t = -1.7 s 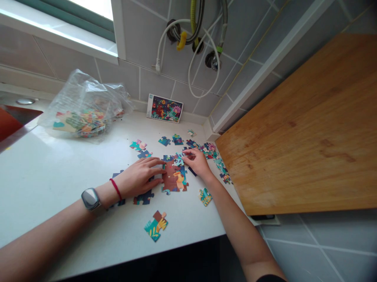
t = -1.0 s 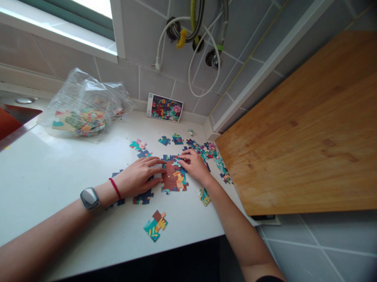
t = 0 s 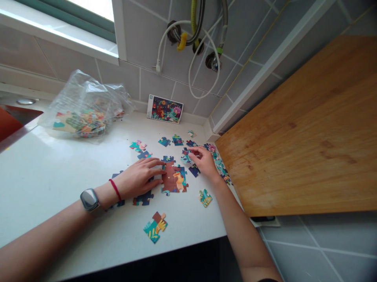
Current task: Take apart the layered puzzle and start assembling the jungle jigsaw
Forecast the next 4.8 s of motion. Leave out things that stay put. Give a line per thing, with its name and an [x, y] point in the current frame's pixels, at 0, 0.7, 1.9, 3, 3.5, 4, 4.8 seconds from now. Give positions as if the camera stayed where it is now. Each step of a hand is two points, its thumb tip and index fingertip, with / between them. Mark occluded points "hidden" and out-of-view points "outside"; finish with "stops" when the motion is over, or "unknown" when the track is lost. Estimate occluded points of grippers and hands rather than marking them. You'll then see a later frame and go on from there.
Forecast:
dark blue jigsaw piece with teal leaves: [187, 156] [194, 157] [194, 157] [194, 157] [194, 157] [189, 160] [184, 163]
left hand: [162, 180]/[167, 175] [163, 179]/[167, 175] [162, 180]/[167, 175] [160, 177]/[166, 174] [138, 148]/[145, 146] [155, 168]/[159, 164] [157, 169]/[159, 166]
right hand: [188, 154]/[186, 150] [191, 151]/[191, 144] [187, 160]/[189, 148] [190, 158]/[196, 148] [194, 156]/[202, 147] [181, 163]/[185, 149] [178, 167]/[179, 154]

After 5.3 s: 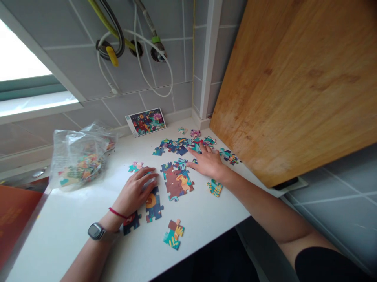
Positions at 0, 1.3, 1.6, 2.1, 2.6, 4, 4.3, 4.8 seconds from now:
left hand: [155, 182]/[160, 177] [155, 183]/[161, 178] [154, 181]/[159, 177] [117, 171]/[138, 167] [93, 171]/[129, 166] [151, 179]/[157, 177] [151, 179]/[158, 178] [161, 190]/[168, 180]
right hand: [185, 162]/[189, 148] [193, 151]/[192, 141] [199, 144]/[195, 139] [203, 143]/[202, 136] [199, 144]/[198, 138] [180, 165]/[175, 159] [184, 159]/[176, 156] [180, 166]/[173, 161]

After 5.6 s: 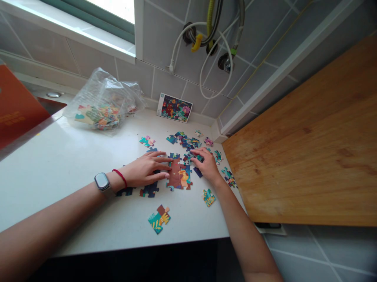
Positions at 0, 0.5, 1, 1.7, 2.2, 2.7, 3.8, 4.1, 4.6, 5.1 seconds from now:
dark blue jigsaw piece with teal leaves: [188, 157] [195, 156] [195, 156] [194, 155] [196, 157] [194, 158] [200, 159] stops
left hand: [168, 176]/[172, 172] [168, 176]/[172, 173] [168, 178]/[172, 174] [169, 170]/[166, 173] [168, 176]/[166, 179] [167, 186]/[167, 188] [169, 185]/[163, 188] [169, 185]/[163, 188] stops
right hand: [191, 158]/[189, 151] [197, 151]/[196, 148] [198, 151]/[197, 151] [199, 151]/[199, 150] [201, 151]/[199, 150] [197, 155]/[195, 153] [208, 154]/[208, 148] [206, 155]/[209, 147] [214, 154]/[216, 147] [207, 145]/[207, 139]

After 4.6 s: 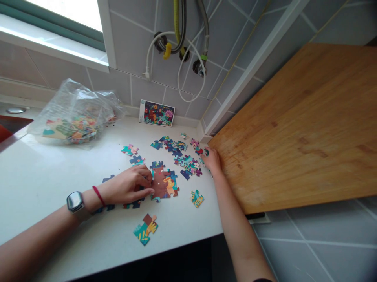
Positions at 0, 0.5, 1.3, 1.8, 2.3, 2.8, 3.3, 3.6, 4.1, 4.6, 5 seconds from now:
blue jigsaw section with orange circle: [133, 204] [133, 204] [133, 204] [133, 204] [133, 204] [133, 204] [133, 204] [133, 204] [138, 191] [137, 178] [137, 171]
left hand: [154, 191]/[147, 196] [154, 189]/[148, 194] [153, 185]/[150, 191] [155, 184]/[150, 191] [155, 184]/[149, 191] [114, 143]/[141, 162] [122, 142]/[137, 157] [132, 147]/[139, 160] [143, 184]/[151, 161] [136, 197]/[148, 164] [138, 182]/[142, 161]
right hand: [201, 154]/[202, 147] [193, 146]/[193, 141] [203, 145]/[199, 141] [195, 148]/[195, 145] [174, 168]/[173, 155] [176, 161]/[174, 155] [177, 161]/[174, 154] [176, 161]/[174, 154] [176, 161]/[174, 154] [175, 159]/[175, 149] [157, 187]/[153, 169]

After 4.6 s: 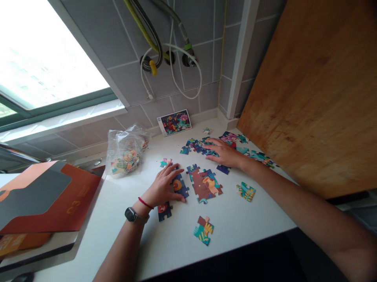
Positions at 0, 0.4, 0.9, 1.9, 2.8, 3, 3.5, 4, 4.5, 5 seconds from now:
blue jigsaw section with orange circle: [179, 186] [176, 180] [177, 182] [179, 183] [180, 182] [180, 182] [180, 183] [176, 179] [179, 183] [180, 182]
left hand: [185, 203]/[184, 171] [182, 189]/[178, 170] [183, 190]/[181, 171] [186, 188]/[180, 164] [186, 187]/[180, 165] [186, 187]/[180, 165] [187, 195]/[183, 172] [182, 187]/[177, 169] [185, 192]/[180, 172] [187, 192]/[181, 173]
right hand: [206, 158]/[202, 148] [199, 189]/[190, 174] [199, 191]/[190, 175] [200, 191]/[187, 173] [200, 192]/[188, 178] [200, 192]/[189, 179] stops

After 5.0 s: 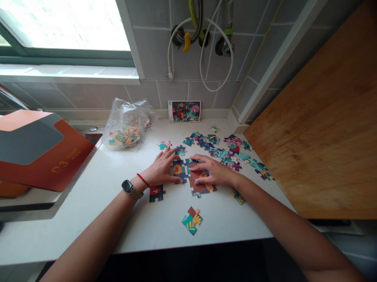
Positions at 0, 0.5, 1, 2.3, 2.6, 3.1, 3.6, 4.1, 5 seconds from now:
blue jigsaw section with orange circle: [178, 171] [179, 172] [180, 171] [178, 160] [177, 162] [186, 156] [201, 157] stops
left hand: [183, 181]/[180, 162] [174, 154]/[179, 156] [182, 185]/[183, 159] [177, 181]/[175, 154] [180, 178]/[177, 157] [181, 175]/[177, 151] [194, 191]/[200, 174] [197, 189]/[203, 173] [196, 188]/[201, 173]
right hand: [196, 184]/[189, 171] [196, 183]/[190, 171] [197, 182]/[188, 159] [175, 169]/[172, 154] [170, 167]/[172, 154] [183, 155]/[185, 150] [201, 156]/[199, 152] [201, 160]/[198, 153] [201, 163]/[199, 155]

